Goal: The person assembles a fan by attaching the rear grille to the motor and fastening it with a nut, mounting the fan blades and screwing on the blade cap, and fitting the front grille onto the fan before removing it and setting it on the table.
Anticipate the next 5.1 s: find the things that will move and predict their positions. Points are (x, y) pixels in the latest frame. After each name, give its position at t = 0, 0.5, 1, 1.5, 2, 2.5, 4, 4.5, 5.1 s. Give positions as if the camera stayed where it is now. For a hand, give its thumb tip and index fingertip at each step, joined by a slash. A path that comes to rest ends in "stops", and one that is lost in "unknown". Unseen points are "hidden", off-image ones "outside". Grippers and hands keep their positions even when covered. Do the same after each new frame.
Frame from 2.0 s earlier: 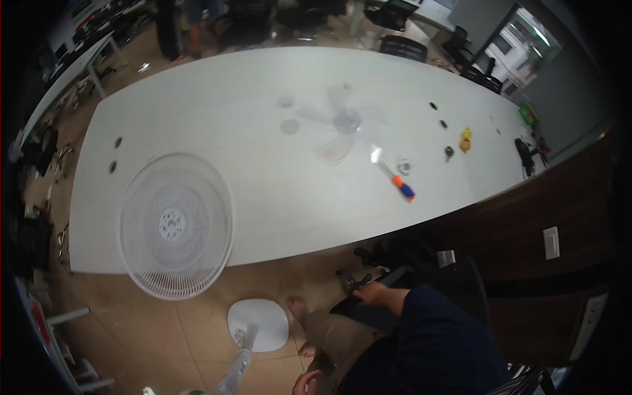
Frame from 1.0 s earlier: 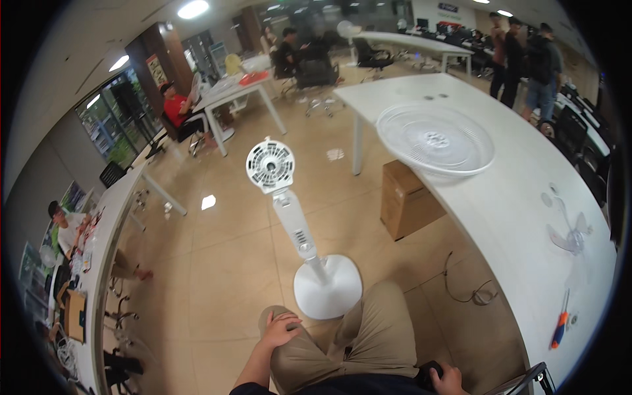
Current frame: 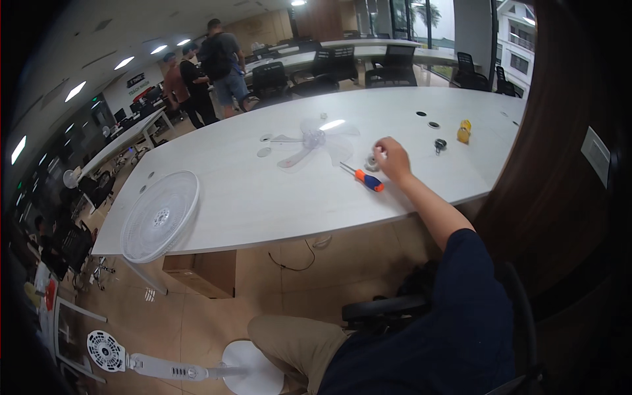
white rear fan grille with perforated hub: (161, 215) (161, 215) (161, 215) (161, 215) (161, 221) (173, 218) (140, 241) (270, 390) (251, 381)
white plastic fan nut: (372, 161) (380, 153) (396, 140) (372, 151) stops
left hand: (250, 371)/(245, 371) outside outside outside outside outside (209, 391)/(224, 373) outside outside
right hand: (372, 154)/(375, 150) (379, 150)/(383, 149) (389, 131)/(393, 137) (239, 170)/(240, 168) (191, 231)/(195, 228) (208, 215)/(206, 209) (191, 105)/(178, 96) outside (257, 296)/(232, 287)

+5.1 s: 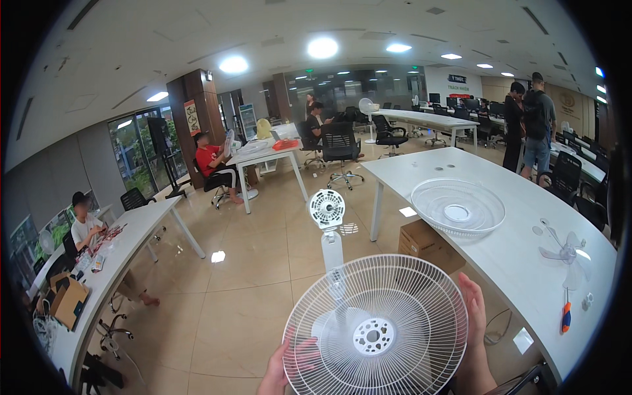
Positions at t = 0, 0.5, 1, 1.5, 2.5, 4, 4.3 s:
white rear fan grille with perforated hub: (374, 334) (369, 263) (335, 199) (328, 201) (326, 199) (328, 210) (324, 209)
left hand: (285, 343)/(296, 333) (259, 305)/(262, 284) (235, 253)/(232, 232) (245, 246)/(230, 234) (251, 243)/(232, 230) (284, 258)/(276, 247) (328, 301)/(327, 294)
right hand: (473, 299)/(463, 280) (450, 282)/(451, 269) (410, 220)/(411, 211) (394, 218)/(394, 210) (389, 223)/(391, 215) (398, 256)/(408, 244) (480, 274)/(479, 270)

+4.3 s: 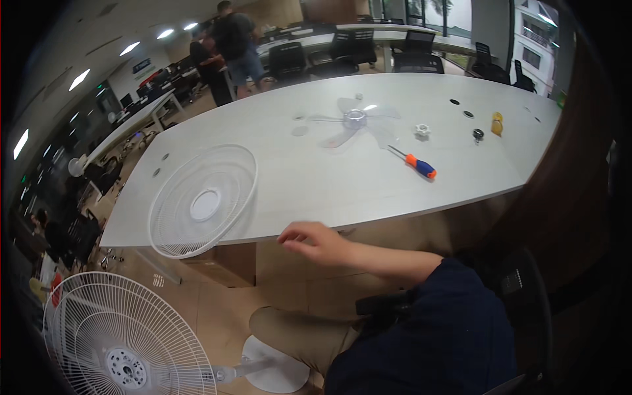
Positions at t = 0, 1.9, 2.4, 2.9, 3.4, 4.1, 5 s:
white plastic fan nut: (423, 131) hidden (167, 365) outside (119, 394) (120, 387) (121, 388)
left hand: (233, 382)/(224, 377) (263, 393)/(257, 394) outside outside stops

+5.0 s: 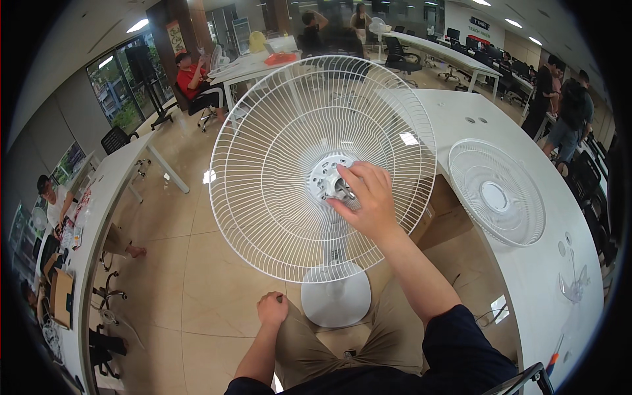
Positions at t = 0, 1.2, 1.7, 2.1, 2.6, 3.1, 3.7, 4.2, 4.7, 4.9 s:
left hand: (283, 297)/(282, 296) (283, 297)/(281, 296) (283, 297)/(281, 295) (283, 297)/(281, 295) (281, 297)/(279, 295) (333, 308)/(335, 306) (327, 200)/(321, 170) stops
right hand: (336, 198)/(342, 168) (338, 198)/(349, 169) (334, 201)/(344, 170) (337, 205)/(346, 172) (337, 203)/(350, 169) (348, 203)/(349, 181) (346, 196)/(347, 172) (345, 198)/(350, 173) (343, 199)/(342, 175) (342, 199)/(343, 176)

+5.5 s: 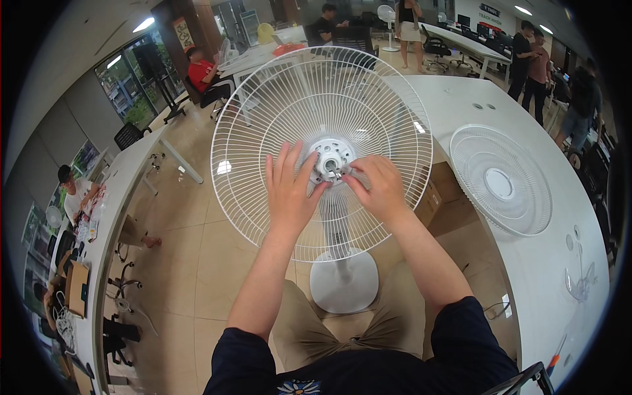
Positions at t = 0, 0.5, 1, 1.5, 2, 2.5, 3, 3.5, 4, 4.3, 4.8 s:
right hand: (348, 181)/(354, 166) (346, 185)/(350, 173) (342, 181)/(344, 165) (340, 179)/(335, 163) (337, 177)/(336, 148) (336, 178)/(330, 153) (330, 179)/(337, 156) (326, 180)/(329, 155) (338, 180)/(327, 153) (334, 180)/(329, 154) (329, 178)/(326, 151)

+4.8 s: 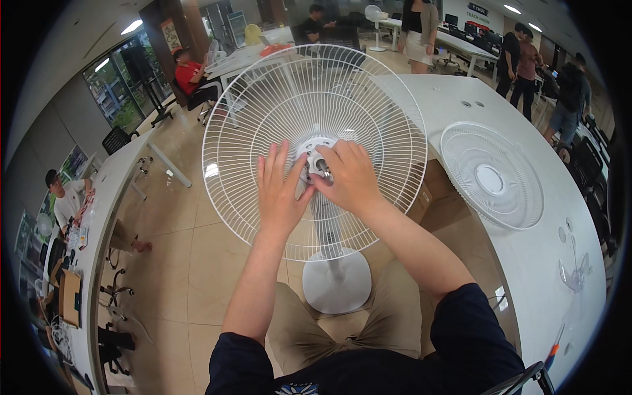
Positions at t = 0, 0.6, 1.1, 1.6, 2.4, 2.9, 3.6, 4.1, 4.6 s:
white plastic fan nut: (319, 164) (319, 164) (320, 164) (320, 163) (312, 164) (310, 160) (544, 301) hidden hidden
left hand: (315, 187)/(305, 154) (314, 186)/(305, 154) (314, 187)/(305, 154) (315, 187)/(304, 155) (309, 189)/(300, 155) (303, 186)/(297, 156) (304, 174)/(293, 150) (307, 176)/(291, 153) (309, 177)/(296, 151)
right hand: (321, 177)/(318, 150) (321, 179)/(324, 152) (321, 179)/(326, 155) (323, 179)/(326, 151) (325, 175)/(315, 153) (316, 177)/(314, 150) (521, 278)/(523, 277) (574, 326)/(576, 328) (575, 302)/(572, 304)

